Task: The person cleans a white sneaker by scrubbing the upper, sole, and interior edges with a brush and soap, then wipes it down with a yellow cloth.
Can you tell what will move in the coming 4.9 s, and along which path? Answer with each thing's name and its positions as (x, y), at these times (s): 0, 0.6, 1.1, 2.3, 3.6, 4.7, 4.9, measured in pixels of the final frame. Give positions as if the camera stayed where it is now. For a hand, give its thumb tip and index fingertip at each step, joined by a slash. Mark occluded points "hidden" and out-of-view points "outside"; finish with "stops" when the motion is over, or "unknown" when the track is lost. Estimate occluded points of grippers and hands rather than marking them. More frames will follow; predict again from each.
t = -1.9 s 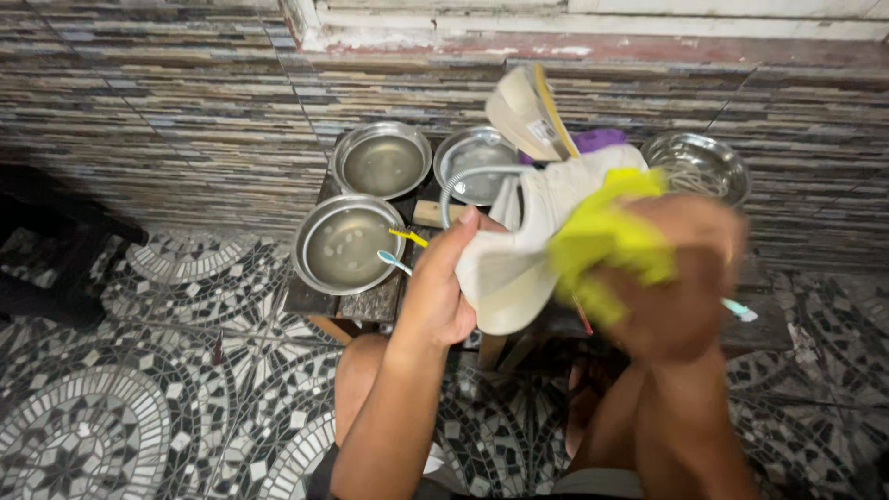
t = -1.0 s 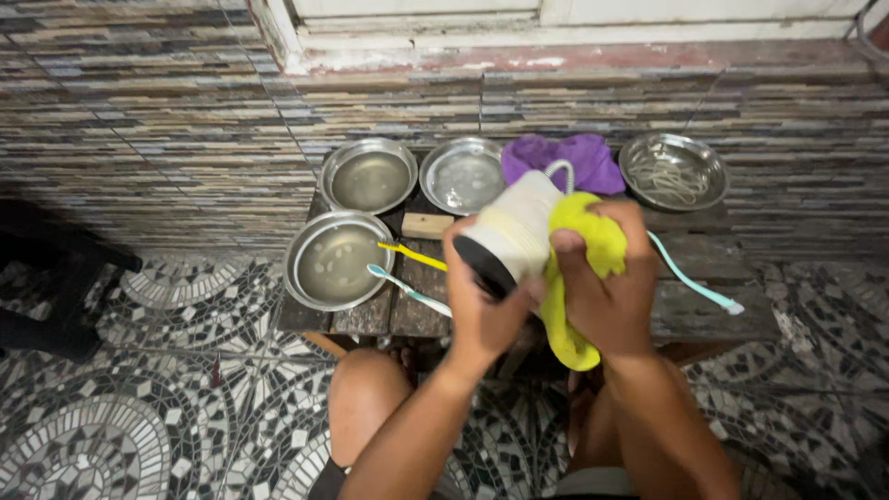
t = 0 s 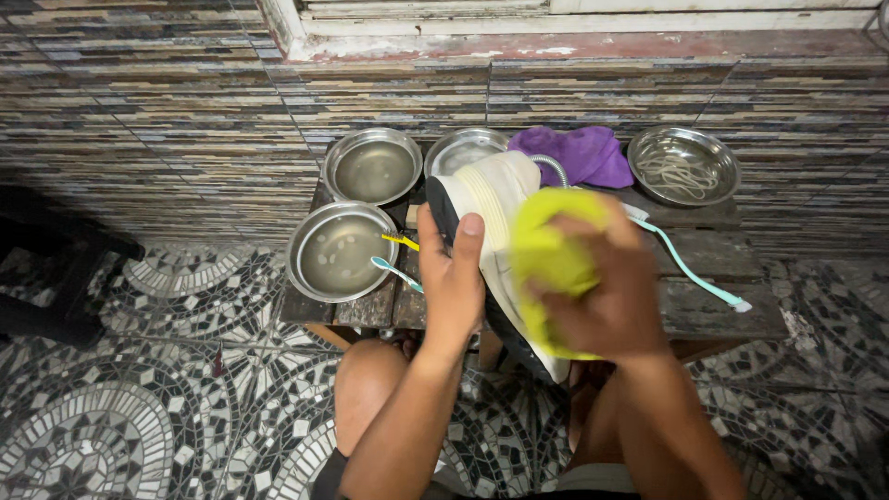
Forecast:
white sneaker: (497, 243) (499, 245) (508, 258) (529, 263) (495, 275) (421, 243) (433, 242)
yellow cloth: (553, 264) (564, 262) (592, 237) (655, 216) (559, 291) (785, 288) (855, 290)
left hand: (478, 226)/(459, 206) (482, 222)/(455, 205) (486, 221)/(454, 206) (521, 260)/(483, 217) (448, 230)/(456, 211) (340, 223)/(383, 178) (349, 221)/(395, 168)
right hand: (537, 272)/(562, 226) (537, 263)/(567, 220) (579, 225)/(619, 197) (639, 205)/(680, 176) (581, 319)/(539, 277) (787, 305)/(794, 244) outside

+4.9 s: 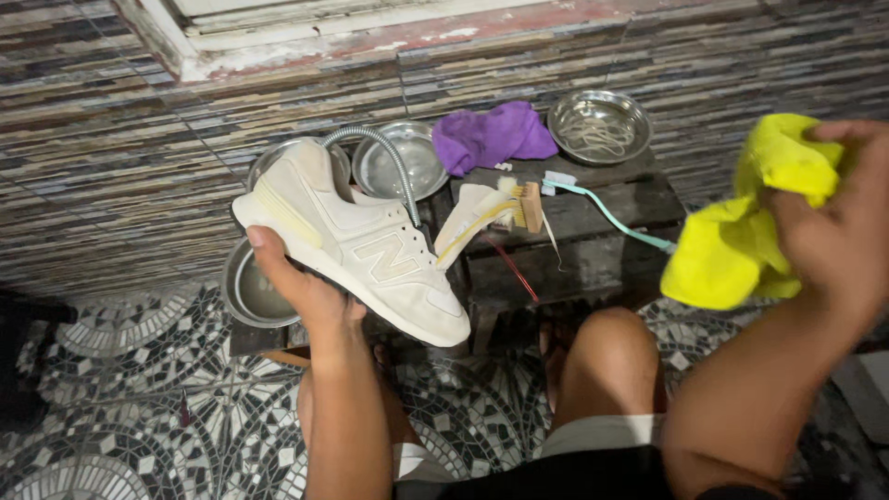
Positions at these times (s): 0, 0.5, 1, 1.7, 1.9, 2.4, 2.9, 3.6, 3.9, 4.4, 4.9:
white sneaker: (354, 247) (373, 241) (376, 230) (409, 211) (391, 216) (277, 207) (273, 214) (285, 212) stops
yellow cloth: (750, 215) (663, 238) (668, 243) stops
wooden scrub brush with yellow bristles: (529, 207) (529, 207) hidden hidden hidden (527, 205) (405, 142) (471, 116) (438, 100) (427, 123) (417, 145)
left hand: (253, 244)/(300, 179) (271, 235)/(312, 177) (267, 264)/(307, 207) (397, 259)/(362, 227) (381, 249)/(366, 227) (263, 252)/(289, 226) (265, 252)/(277, 222) (278, 250)/(281, 220) (280, 252)/(280, 219) (268, 249)/(268, 222) (272, 248)/(271, 223)
right hand: (778, 203)/(814, 147) (655, 209)/(680, 189) (504, 262)/(455, 181) (498, 219)/(489, 167) (513, 198)/(493, 153) (525, 220)/(531, 198) (401, 144)/(406, 134) (463, 101)/(479, 109) (434, 110)/(443, 96) (399, 161)/(396, 152) (398, 163)/(399, 155)

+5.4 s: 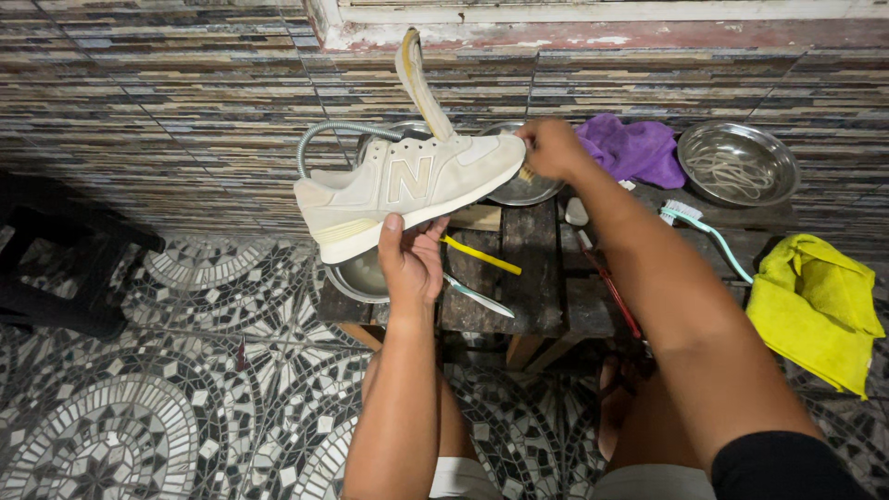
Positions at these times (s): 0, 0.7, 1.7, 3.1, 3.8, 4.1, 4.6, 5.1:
white sneaker: (407, 186) (400, 183) (405, 183) (426, 192) (586, 260) (585, 272) (547, 266) (544, 262)
wooden scrub brush with yellow bristles: (528, 167) (527, 121) (543, 120) (588, 129) (760, 151) (750, 153) (614, 237) (612, 235)
left hand: (393, 220)/(399, 197) (389, 218)/(396, 195) (393, 218)/(396, 199) (412, 224)/(410, 205) (472, 255)/(571, 242) (467, 266)/(566, 237) (476, 295)/(528, 229) (482, 283)/(520, 207)
right hand: (511, 150)/(511, 146) (525, 125)/(529, 112) (557, 131)/(555, 108) (593, 130)/(604, 117) (768, 182)/(782, 151) (753, 180)/(791, 143) (643, 253)/(602, 254) (601, 294)/(596, 259)

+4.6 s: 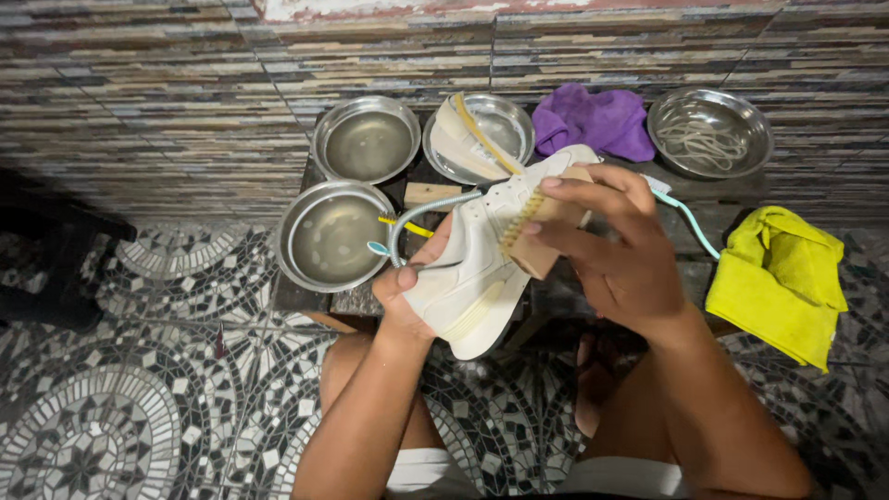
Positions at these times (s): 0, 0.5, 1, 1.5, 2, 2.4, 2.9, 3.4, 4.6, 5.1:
white sneaker: (489, 253) (484, 249) (496, 252) (487, 245) (487, 240) (484, 238) (492, 249) (504, 253) (497, 276) (509, 264)
wooden scrub brush with yellow bristles: (547, 222) (547, 220) (575, 201) (532, 241) (555, 206) (532, 232) (539, 230) (563, 187) (536, 232) (562, 202)
left hand: (411, 287)/(473, 212) (413, 274)/(462, 190) (426, 263)/(479, 224) (422, 263)/(477, 217) (415, 263)/(473, 217) (417, 263)/(472, 215) (429, 276)/(480, 218) (436, 281)/(481, 215) (454, 295)/(494, 224) (458, 296)/(496, 217)
right hand: (578, 239)/(534, 242) (536, 283)/(530, 247) (575, 255)/(587, 213) (533, 300)/(531, 272) (536, 257)/(538, 234) (526, 285)/(524, 255) (525, 276)/(527, 244) (536, 242)/(542, 206) (525, 265)/(521, 243) (536, 247)/(536, 216)

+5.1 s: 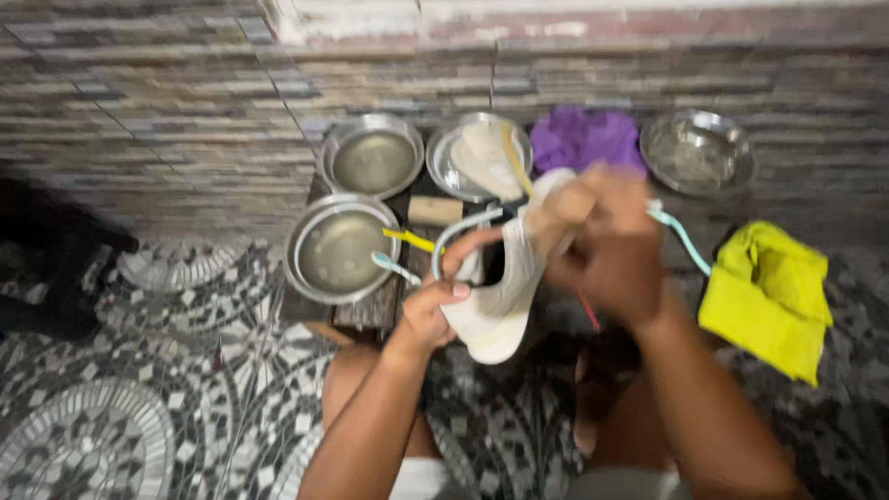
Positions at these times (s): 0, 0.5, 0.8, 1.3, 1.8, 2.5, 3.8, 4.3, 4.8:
white sneaker: (510, 275) (505, 271) (506, 267) (499, 275) (491, 274) (479, 247) (497, 257) (495, 266) (486, 271)
wooden scrub brush with yellow bristles: (560, 215) (552, 211) (563, 195) (550, 219) (553, 239) (548, 214) (553, 208) (539, 207) (516, 258)
left hand: (461, 305)/(497, 231) (445, 297)/(488, 234) (442, 293)/(489, 228) (437, 291)/(492, 234) (429, 282)/(488, 231) (408, 272)/(467, 217) (432, 275)/(484, 220) (443, 284)/(487, 229) (449, 291)/(486, 230)
right hand: (536, 258)/(536, 229) (536, 256)/(542, 217) (542, 232)/(546, 201) (542, 283)/(533, 262) (532, 309)/(529, 259) (529, 287)/(529, 258) (522, 254)/(525, 223) (519, 275)/(513, 246) (500, 300)/(492, 270)

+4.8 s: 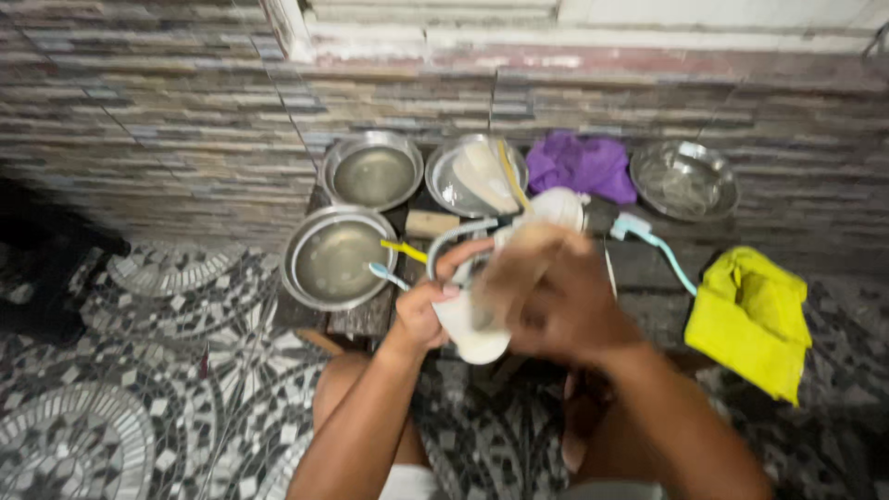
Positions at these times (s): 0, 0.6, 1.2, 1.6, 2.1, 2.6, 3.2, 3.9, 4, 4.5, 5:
white sneaker: (483, 285) (488, 280) (490, 278) (490, 271) (484, 260) (480, 259) (477, 264) (494, 278) (503, 282) (495, 283) (495, 285)
wooden scrub brush with yellow bristles: (514, 271) (520, 263) (532, 235) (545, 233) (506, 279) (542, 240) (533, 246) (539, 236) (555, 216) (543, 227) (541, 251)
left hand: (447, 302)/(484, 244) (441, 300)/(487, 239) (438, 297)/(481, 239) (427, 289)/(478, 235) (416, 291)/(470, 236) (407, 283)/(465, 229) (409, 286)/(466, 233) (438, 311)/(490, 247) stops
right hand: (497, 311)/(490, 282) (506, 317)/(499, 291) (510, 290)/(508, 258) (508, 291)/(509, 260) (497, 346)/(493, 328) (524, 298)/(521, 274) (522, 292)/(517, 273) (526, 283)/(526, 252) (541, 255)/(543, 223) (526, 282)/(524, 251) (526, 276)/(524, 244)

